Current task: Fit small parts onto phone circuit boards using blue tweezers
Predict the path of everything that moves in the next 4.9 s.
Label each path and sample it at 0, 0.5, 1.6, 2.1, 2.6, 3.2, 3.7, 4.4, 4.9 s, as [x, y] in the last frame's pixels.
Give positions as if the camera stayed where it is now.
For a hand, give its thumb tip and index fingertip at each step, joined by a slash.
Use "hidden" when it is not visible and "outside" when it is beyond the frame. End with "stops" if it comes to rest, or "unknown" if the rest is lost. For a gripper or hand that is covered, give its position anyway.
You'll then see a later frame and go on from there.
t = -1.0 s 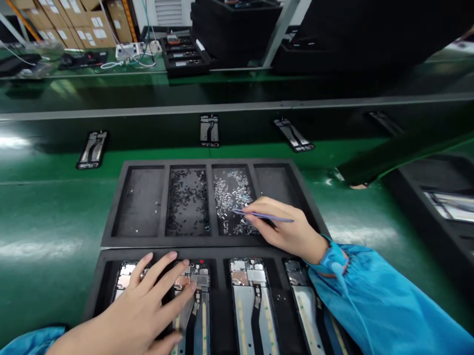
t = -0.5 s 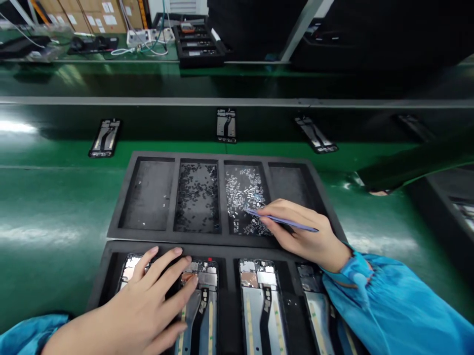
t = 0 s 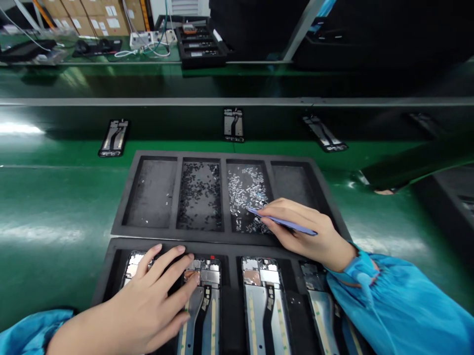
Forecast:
blue tweezers: [282, 222] [293, 220] [213, 263] [350, 211] [290, 224] [275, 246] [257, 256] [137, 245] [140, 244]
left hand: [190, 313]/[195, 280] [192, 328]/[199, 301] [188, 328]/[197, 297] [189, 315]/[193, 273] [190, 302]/[192, 263] [190, 301]/[190, 268] [172, 316]/[164, 296] [165, 295]/[154, 278] [167, 296]/[154, 279]
right hand: [265, 221]/[257, 217] [268, 217]/[259, 214] [191, 263]/[200, 269] [265, 211]/[261, 211] [268, 223]/[263, 220] [259, 239]/[250, 232] [205, 266]/[221, 262] [119, 251]/[140, 263] [121, 252]/[142, 261]

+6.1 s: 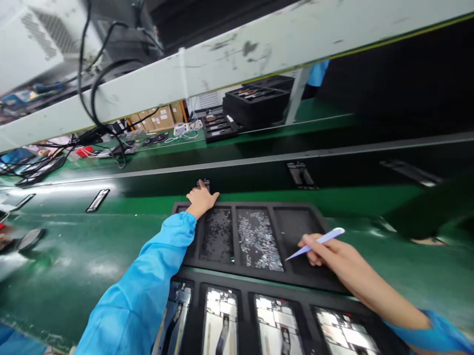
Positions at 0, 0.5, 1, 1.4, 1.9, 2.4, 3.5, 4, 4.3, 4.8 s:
blue tweezers: [315, 244] [332, 264] [308, 267] [291, 260] [290, 258] [322, 253] [336, 281] [324, 287] [319, 286] [257, 234]
open phone with circuit board: [203, 186] [221, 177] [260, 312] [259, 314] [260, 306] [260, 296] [260, 294] [263, 295] [256, 300] [257, 305]
left hand: [213, 190]/[204, 185] [223, 188]/[204, 169] [262, 320]/[232, 273] [257, 280]/[253, 262] [260, 270]/[254, 265] [253, 256]/[253, 261] [253, 256]/[255, 260] [253, 269]/[259, 268] outside/[265, 291] [281, 354]/[267, 298]
right hand: [303, 234]/[308, 255] [319, 254]/[321, 273] [300, 261]/[288, 271] [276, 254]/[273, 271] [274, 250]/[271, 265] [315, 252]/[306, 242] [324, 276]/[310, 264] [321, 281]/[304, 269] [318, 284]/[297, 269] [250, 239]/[252, 252]

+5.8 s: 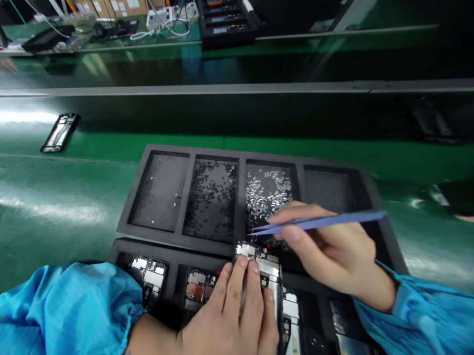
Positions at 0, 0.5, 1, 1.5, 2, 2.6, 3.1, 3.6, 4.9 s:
blue tweezers: [317, 223] [258, 222] [255, 224] [282, 217] [295, 234] [282, 241] [301, 214] [289, 209] [327, 183]
open phone with circuit board: [258, 301] [249, 295] [249, 295] [251, 300] [250, 304] [256, 309] [259, 300] [263, 302] outside
left hand: [267, 312]/[267, 290] [265, 306]/[263, 288] [263, 300]/[262, 286] [265, 304]/[265, 288] [282, 326]/[263, 279] [247, 278]/[237, 252] [237, 269]/[239, 245] [240, 271]/[239, 249] outside/[248, 285]
right hand: [282, 227]/[272, 228] [237, 222]/[232, 225] [235, 227]/[228, 228] [251, 220]/[250, 231] [263, 228]/[258, 238] [255, 232]/[254, 247] [279, 210]/[274, 227] [275, 208]/[269, 222] [324, 175]/[290, 188]

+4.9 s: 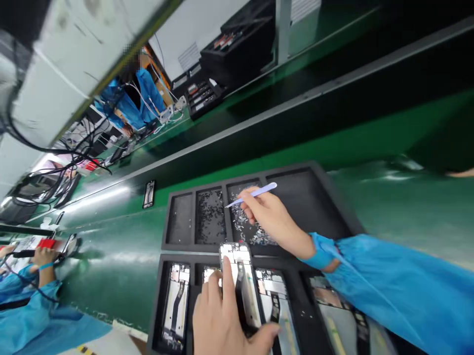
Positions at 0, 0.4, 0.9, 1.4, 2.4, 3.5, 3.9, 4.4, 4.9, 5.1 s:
blue tweezers: [252, 194] [267, 186] [259, 190] [253, 202] [258, 193] [254, 234] [254, 234] [258, 220] [227, 208] [231, 210]
open phone with circuit board: [241, 286] [231, 287] [194, 155] [206, 168] stops
open phone with circuit board: [149, 194] [149, 194] [149, 194] [155, 191] [221, 268] [238, 275] [238, 273] [240, 273] [237, 271] [235, 268]
left hand: [262, 313]/[219, 258] [234, 291]/[196, 246] [207, 158]/[199, 157] [158, 191]/[148, 188] [234, 293]/[214, 245] [223, 259]/[217, 252] [225, 260]/[227, 246] [225, 258]/[229, 244] [227, 266]/[227, 249] [226, 266]/[225, 248]
right hand: [239, 192]/[240, 201] [253, 182]/[255, 190] [243, 189]/[244, 191] [242, 202]/[244, 202] [242, 196]/[251, 196] [243, 238]/[238, 241] [241, 237]/[237, 240] [240, 223]/[242, 226] [216, 213]/[223, 222] [220, 215]/[223, 221]

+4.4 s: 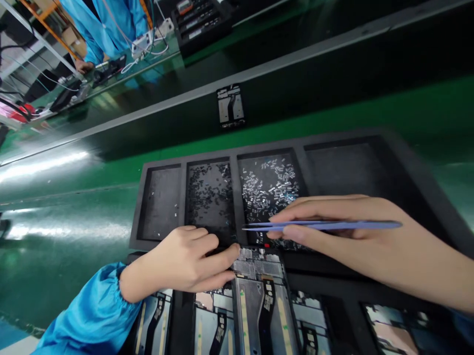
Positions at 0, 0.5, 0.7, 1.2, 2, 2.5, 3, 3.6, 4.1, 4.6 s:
blue tweezers: [321, 226] [243, 194] [247, 198] [245, 212] [243, 210] [254, 176] [235, 189] [231, 191] [294, 245] [288, 249]
open phone with circuit board: [264, 310] [262, 304] [264, 301] [264, 302] [258, 302] [252, 302] [256, 299] [247, 301] [259, 324] [260, 333]
left hand: [231, 275]/[235, 249] [233, 287]/[233, 257] [233, 289]/[231, 257] [229, 285]/[232, 257] [223, 270]/[223, 246] [234, 270]/[218, 212] [234, 285]/[236, 254] [217, 259]/[221, 246] [230, 271]/[229, 253] [231, 270]/[233, 256]
right hand: [279, 228]/[271, 228] [223, 202]/[229, 216] [227, 205]/[228, 212] [226, 220]/[228, 230] [226, 216]/[222, 220] [231, 181]/[235, 183] [223, 192]/[217, 190] [218, 195]/[214, 193] [261, 236]/[269, 247] [260, 240]/[275, 256]

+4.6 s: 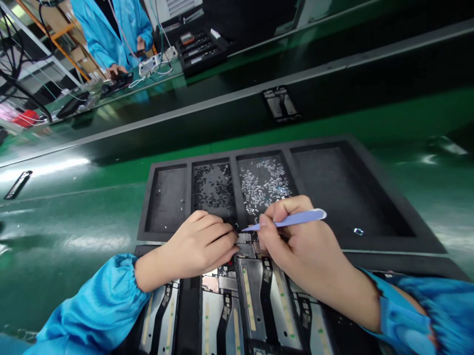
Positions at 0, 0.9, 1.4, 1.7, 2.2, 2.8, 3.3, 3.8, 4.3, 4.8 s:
blue tweezers: [284, 221] [331, 228] [324, 223] [319, 225] [329, 230] [359, 200] [361, 199] [334, 194] [336, 188] [367, 191]
open phone with circuit board: [265, 294] [256, 294] [259, 295] [260, 296] [259, 297] [255, 300] [246, 291] [223, 263] [212, 92] [222, 117]
left hand: [237, 248]/[238, 237] [231, 244]/[244, 232] [231, 244]/[242, 233] [245, 266]/[243, 233] [255, 291]/[242, 234] [246, 288]/[235, 240] [279, 298]/[254, 252] [250, 271]/[237, 231] [230, 100]/[214, 97] [244, 130]/[235, 115]
right hand: [262, 217]/[274, 227] [306, 217]/[321, 226] [295, 217]/[313, 223] [289, 221]/[311, 228] [296, 223]/[320, 229] [346, 192]/[339, 193] [344, 185]/[334, 193] [339, 177]/[320, 176] [331, 177]/[313, 180] [343, 179]/[327, 190]

